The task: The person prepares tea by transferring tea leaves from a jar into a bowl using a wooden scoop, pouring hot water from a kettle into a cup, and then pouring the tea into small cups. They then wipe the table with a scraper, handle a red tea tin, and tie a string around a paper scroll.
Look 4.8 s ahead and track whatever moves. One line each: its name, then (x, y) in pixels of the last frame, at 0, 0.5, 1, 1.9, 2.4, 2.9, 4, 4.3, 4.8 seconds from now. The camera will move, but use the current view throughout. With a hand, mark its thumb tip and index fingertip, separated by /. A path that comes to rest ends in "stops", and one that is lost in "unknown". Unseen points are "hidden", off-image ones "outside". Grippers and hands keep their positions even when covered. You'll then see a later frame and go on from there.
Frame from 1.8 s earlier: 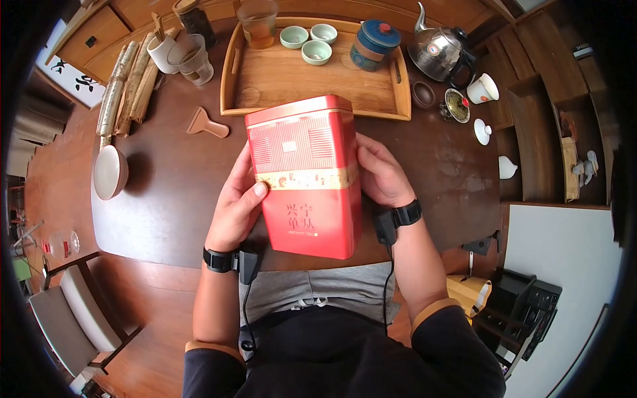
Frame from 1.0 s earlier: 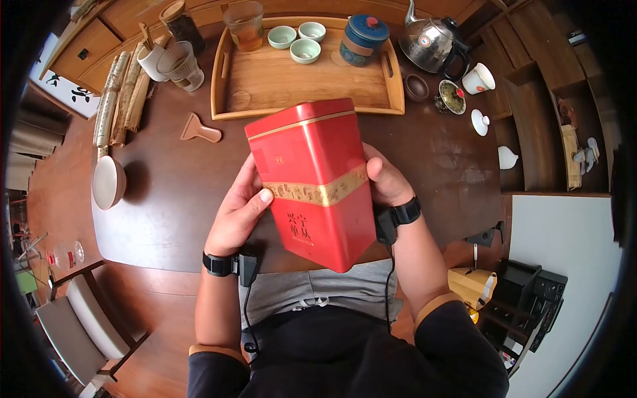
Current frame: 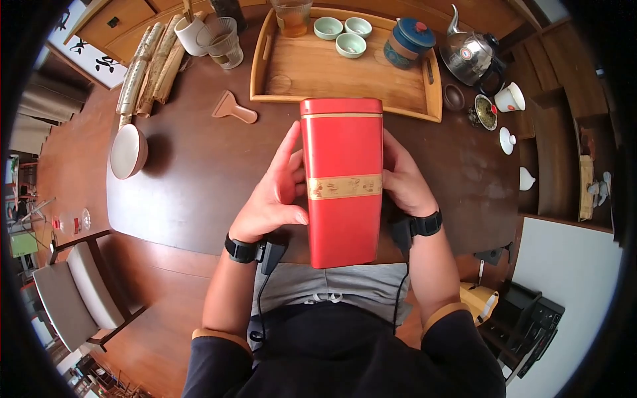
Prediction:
red tea tin with gold band: (343, 183) (345, 181) (346, 181) (344, 184) (342, 184) (341, 184) (340, 185) (336, 184) (323, 173)
right hand: (366, 176)/(361, 117) (369, 172)/(360, 123) (368, 172)/(359, 123) (363, 176)/(361, 117) (364, 176)/(362, 119) (365, 178)/(361, 118) (362, 175)/(360, 118) (360, 173)/(360, 118) (363, 159)/(358, 121)

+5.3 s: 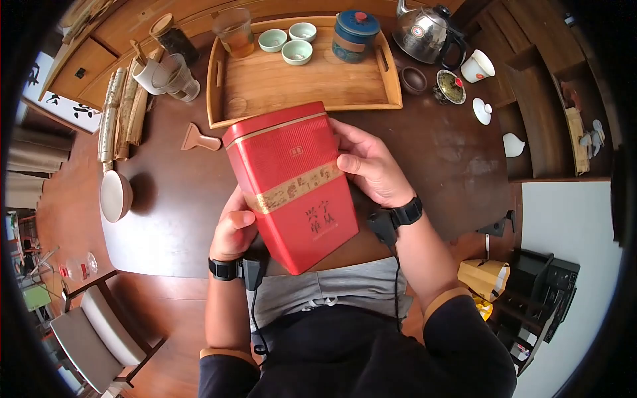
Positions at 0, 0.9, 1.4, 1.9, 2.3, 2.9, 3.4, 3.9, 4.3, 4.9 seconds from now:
left hand: (248, 214)/(266, 171) (249, 215)/(268, 169) (277, 233)/(256, 149) (276, 236)/(257, 148) (269, 230)/(259, 155) (261, 214)/(269, 164) (253, 212)/(266, 162) (248, 211)/(264, 160) stops
right hand: (336, 157)/(320, 120) (340, 153)/(320, 123) (330, 149)/(315, 133) (329, 150)/(314, 133) (331, 149)/(316, 126) (347, 147)/(327, 119) (345, 153)/(324, 120) stops

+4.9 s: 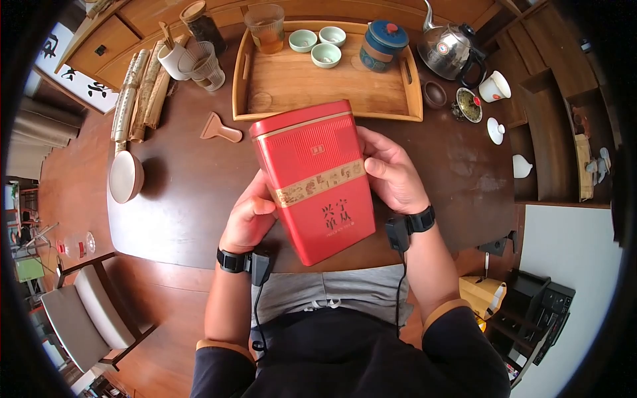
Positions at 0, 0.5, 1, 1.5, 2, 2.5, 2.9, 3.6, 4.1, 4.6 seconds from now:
red tea tin with gold band: (316, 181) (314, 176) (311, 182) (311, 187) (318, 195) (313, 195) (322, 180) (375, 180) (347, 175) (316, 186)
left hand: (268, 207)/(287, 157) (274, 201)/(286, 154) (256, 197)/(272, 147) (255, 174)/(294, 163) (263, 177)/(299, 166) (252, 180)/(288, 164) (264, 182)/(282, 151) (252, 241)/(293, 179) (303, 238)/(292, 163) (282, 228)/(301, 179)
right hand: (366, 160)/(348, 129) (365, 149)/(342, 131) (368, 165)/(346, 137) (370, 215)/(370, 164) (371, 228)/(373, 182) (370, 221)/(363, 181) (348, 231)/(379, 154) (409, 188)/(348, 175) (374, 202)/(385, 152) (319, 276)/(385, 200)

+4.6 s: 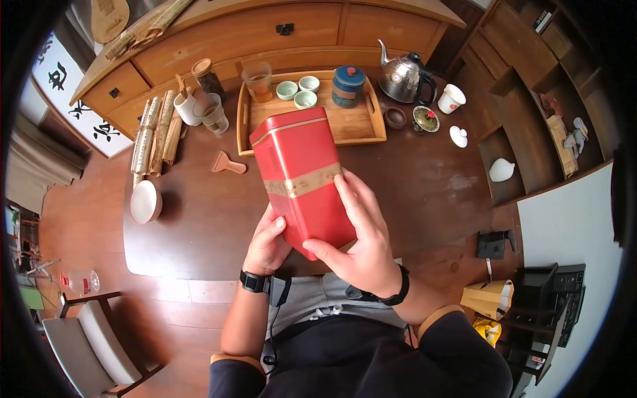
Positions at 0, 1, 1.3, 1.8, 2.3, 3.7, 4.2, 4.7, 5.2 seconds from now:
red tea tin with gold band: (303, 182) (322, 152) (336, 158) (340, 163) (341, 164) (279, 171) (284, 180) (287, 189) (290, 184)
left hand: (282, 218)/(294, 188) (326, 233)/(301, 182) (333, 240)/(322, 201) (328, 241)/(320, 213) (329, 240)/(320, 207) (265, 211)/(269, 181) (261, 216)/(280, 191) (263, 204)/(298, 196) (260, 213)/(287, 193)
right hand: (311, 241)/(342, 172) (360, 176)/(331, 171) (363, 181)/(336, 174) (368, 182)/(344, 175) (367, 182)/(345, 173) (304, 243)/(315, 193) (302, 248)/(310, 206) (302, 254)/(306, 218) (305, 244)/(314, 205)

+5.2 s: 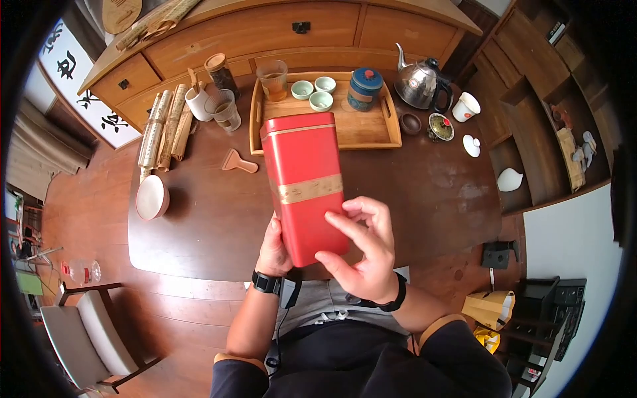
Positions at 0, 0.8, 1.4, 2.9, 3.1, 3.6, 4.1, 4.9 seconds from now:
red tea tin with gold band: (306, 188) (294, 169) (296, 172) (327, 158) (340, 169) stops
left hand: (272, 216)/(299, 196) (265, 204)/(291, 190) (266, 207)/(293, 194) (330, 225)/(319, 201) (314, 219)/(309, 200) (279, 182)/(289, 184) stops
right hand: (319, 252)/(332, 213) (315, 233)/(317, 200) (317, 235)/(319, 203) (364, 171)/(334, 167) (363, 170)/(332, 168) (373, 169)/(340, 167) (373, 169)/(342, 166) (364, 169)/(332, 168)

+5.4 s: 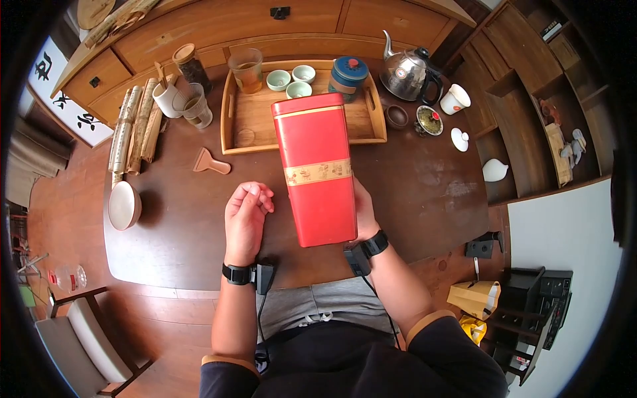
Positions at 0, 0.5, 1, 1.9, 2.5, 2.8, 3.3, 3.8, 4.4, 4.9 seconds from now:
red tea tin with gold band: (317, 171) (312, 172) (303, 166) (299, 172) (299, 178) (307, 180) stops
right hand: (352, 170)/(319, 168) (350, 171)/(319, 169) (343, 180)/(315, 168) (337, 192)/(311, 173) (339, 177)/(313, 173) stops

